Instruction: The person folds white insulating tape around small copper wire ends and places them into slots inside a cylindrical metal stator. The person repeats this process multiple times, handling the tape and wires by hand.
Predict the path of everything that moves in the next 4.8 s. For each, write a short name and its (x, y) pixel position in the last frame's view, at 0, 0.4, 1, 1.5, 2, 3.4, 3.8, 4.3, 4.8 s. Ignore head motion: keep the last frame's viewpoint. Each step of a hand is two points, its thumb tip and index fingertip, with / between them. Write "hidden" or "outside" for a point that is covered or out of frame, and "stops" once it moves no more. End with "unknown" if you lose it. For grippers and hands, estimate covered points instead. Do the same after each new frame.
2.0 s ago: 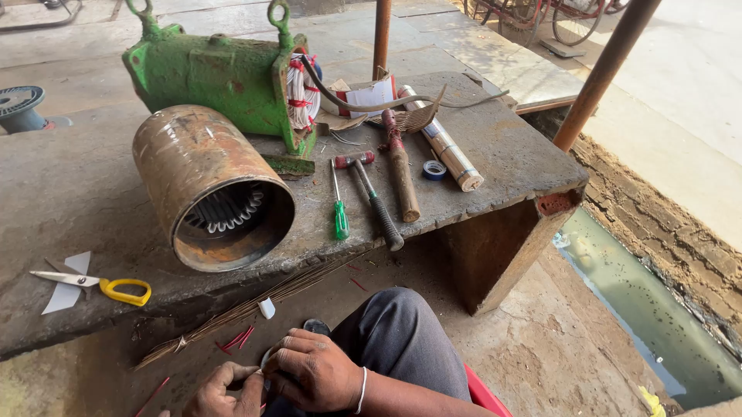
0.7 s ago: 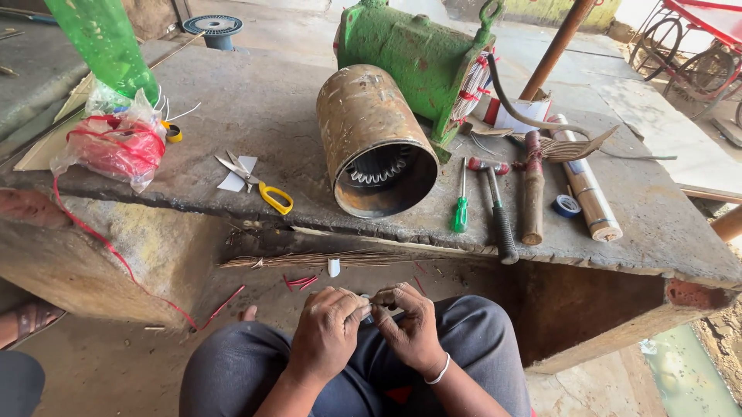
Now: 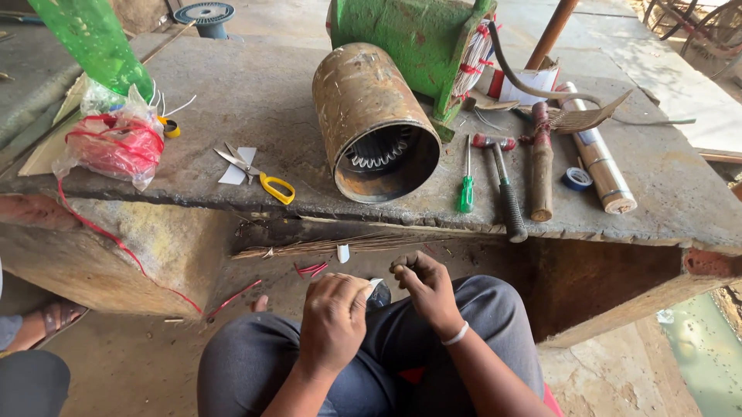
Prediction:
white insulating strip: (372, 286) (373, 287) (368, 296) (375, 298) (370, 265) (367, 174) (357, 160) (354, 164) (351, 157)
left hand: (368, 287)/(366, 285) (368, 283)/(362, 282) (363, 297)/(361, 288) (354, 293)/(346, 293) (354, 275)/(355, 270) (335, 256)/(335, 242) (343, 262)/(342, 245) (346, 265)/(343, 250) (344, 271)/(341, 256)
right hand: (395, 270)/(391, 267) (382, 282)/(378, 279) (373, 302)/(374, 292) (389, 297)/(391, 293) (402, 267)/(406, 253) (368, 194)/(368, 171) (360, 176)/(359, 157) (356, 175)/(354, 154) (353, 168)/(357, 149)

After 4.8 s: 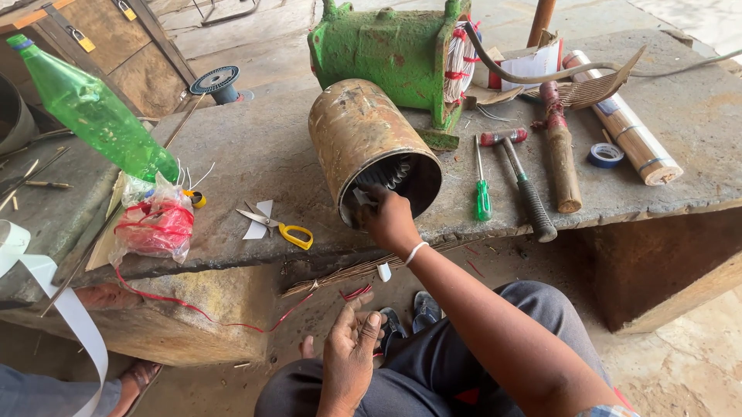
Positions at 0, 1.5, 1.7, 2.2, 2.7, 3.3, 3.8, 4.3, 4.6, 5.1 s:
left hand: (377, 314)/(373, 297) (384, 330)/(378, 319) (387, 328)/(382, 317) (393, 326)/(387, 313) (388, 330)/(382, 319) (392, 338)/(385, 322) (392, 340)/(386, 323) (378, 333)/(377, 316) stops
right hand: (366, 207)/(365, 187) (352, 196)/(361, 197) (357, 206)/(372, 191) (358, 201)/(379, 187) (366, 199)/(378, 184) (342, 174)/(343, 153) (339, 173)/(340, 153) (356, 200)/(363, 186) (354, 200)/(359, 192) (356, 199)/(368, 189)

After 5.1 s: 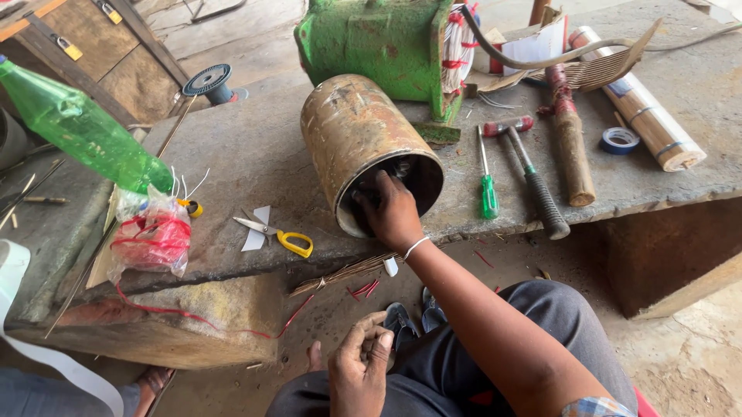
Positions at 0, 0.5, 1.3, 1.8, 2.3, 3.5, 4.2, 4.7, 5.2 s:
white insulating strip: (256, 229) (256, 229) (425, 363) (432, 350) (440, 360) (437, 360) (442, 357) (431, 345) (436, 355)
left hand: (389, 332)/(385, 314) (238, 263)/(230, 236) (390, 343)/(394, 334) (414, 325)/(412, 318) (422, 330)/(420, 322) (424, 329)/(421, 319) (429, 330)/(424, 321) (424, 326)/(425, 323) (421, 327)/(426, 324)
right hand: (358, 197)/(370, 185) (368, 196)/(371, 176) (421, 322)/(398, 301) (430, 344)/(423, 311) (434, 327)/(427, 319) (439, 328)/(429, 315) (440, 323)/(434, 319) stops

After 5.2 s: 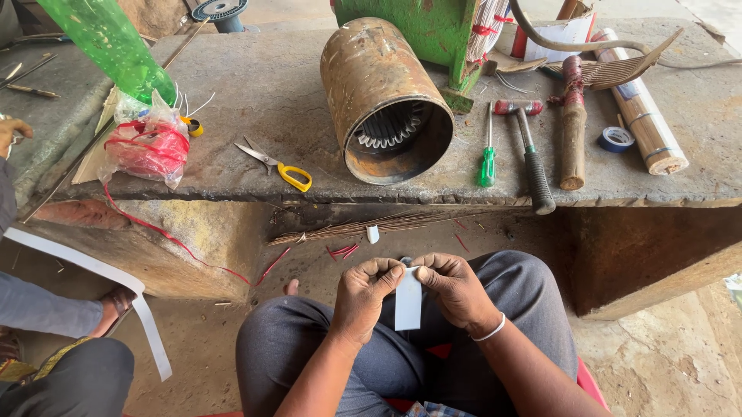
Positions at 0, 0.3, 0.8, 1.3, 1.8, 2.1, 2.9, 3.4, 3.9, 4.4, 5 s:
white insulating strip: (408, 300) (412, 300) (411, 300) (417, 298) (413, 301) (414, 299) (413, 281) (443, 298) (407, 300) (398, 311) (402, 282)
left hand: (400, 270)/(405, 269) (402, 272)/(407, 271) (402, 270)/(406, 269) (405, 272)/(410, 273) (403, 277)/(404, 275) (406, 283)/(407, 282) (397, 291)/(394, 289) (383, 280)/(380, 277) (398, 271)/(399, 262) (402, 280)/(398, 278) (397, 279)/(393, 277)
right hand: (421, 270)/(411, 268) (421, 269)/(412, 266) (423, 271)/(416, 271) (427, 265)/(419, 268) (421, 270)/(415, 269) (421, 272)/(418, 277) (422, 287)/(423, 281) (442, 269)/(438, 274) (424, 269)/(418, 267) (409, 280)/(409, 281) (408, 279)/(411, 279)

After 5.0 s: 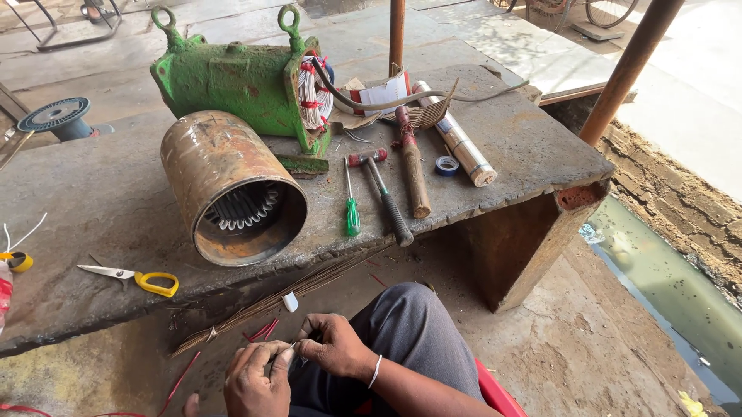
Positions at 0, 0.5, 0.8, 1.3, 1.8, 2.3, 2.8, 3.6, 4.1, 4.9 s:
white insulating strip: (294, 351) (286, 373) (284, 364) (285, 351) (307, 366) (288, 369) (289, 366) (279, 387) (288, 366) (280, 358)
left hand: (287, 351)/(284, 350) (279, 346)/(274, 344) (286, 361)/(279, 350) (286, 361)/(277, 366) (286, 347)/(288, 344) (278, 346)/(279, 347) (285, 350)/(282, 349) (273, 352)/(281, 346) (286, 349)/(282, 341) (274, 348)/(268, 348)
right hand: (300, 346)/(303, 345) (297, 339)/(292, 343) (294, 356)/(296, 350) (294, 354)/(298, 350) (299, 336)/(299, 338) (295, 360)/(296, 370) (292, 351)/(296, 346) (302, 351)/(294, 341) (295, 353)/(295, 350) (301, 335)/(303, 336)

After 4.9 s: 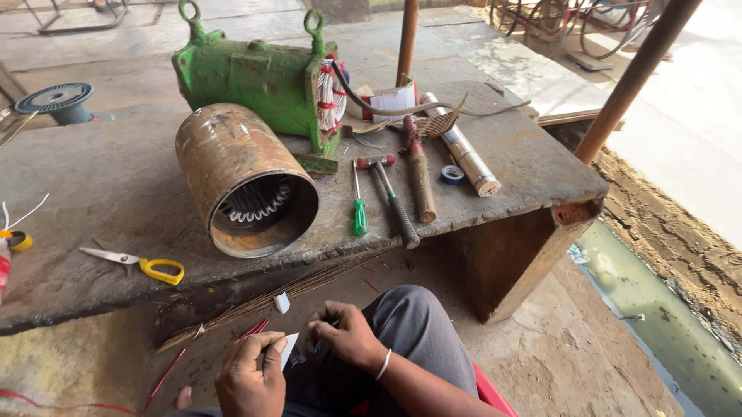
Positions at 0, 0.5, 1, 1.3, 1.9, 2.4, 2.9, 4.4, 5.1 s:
white insulating strip: (288, 349) (293, 346) (297, 352) (292, 347) (307, 344) (299, 335) (300, 343) (300, 340) (307, 358)
left hand: (283, 338)/(277, 338) (294, 349)/(290, 331) (295, 353)/(291, 347) (296, 352)/(291, 356) (294, 338)/(294, 331) (294, 341)/(288, 333) (299, 339)/(294, 337) (298, 342)/(291, 335) (280, 343)/(272, 351)
right hand: (308, 329)/(310, 330) (302, 342)/(305, 336) (306, 350)/(305, 343) (303, 354)/(306, 347) (308, 326)/(311, 325) (301, 337)/(302, 319) (303, 341)/(303, 333) (306, 338)/(306, 331) (306, 341)/(312, 340)

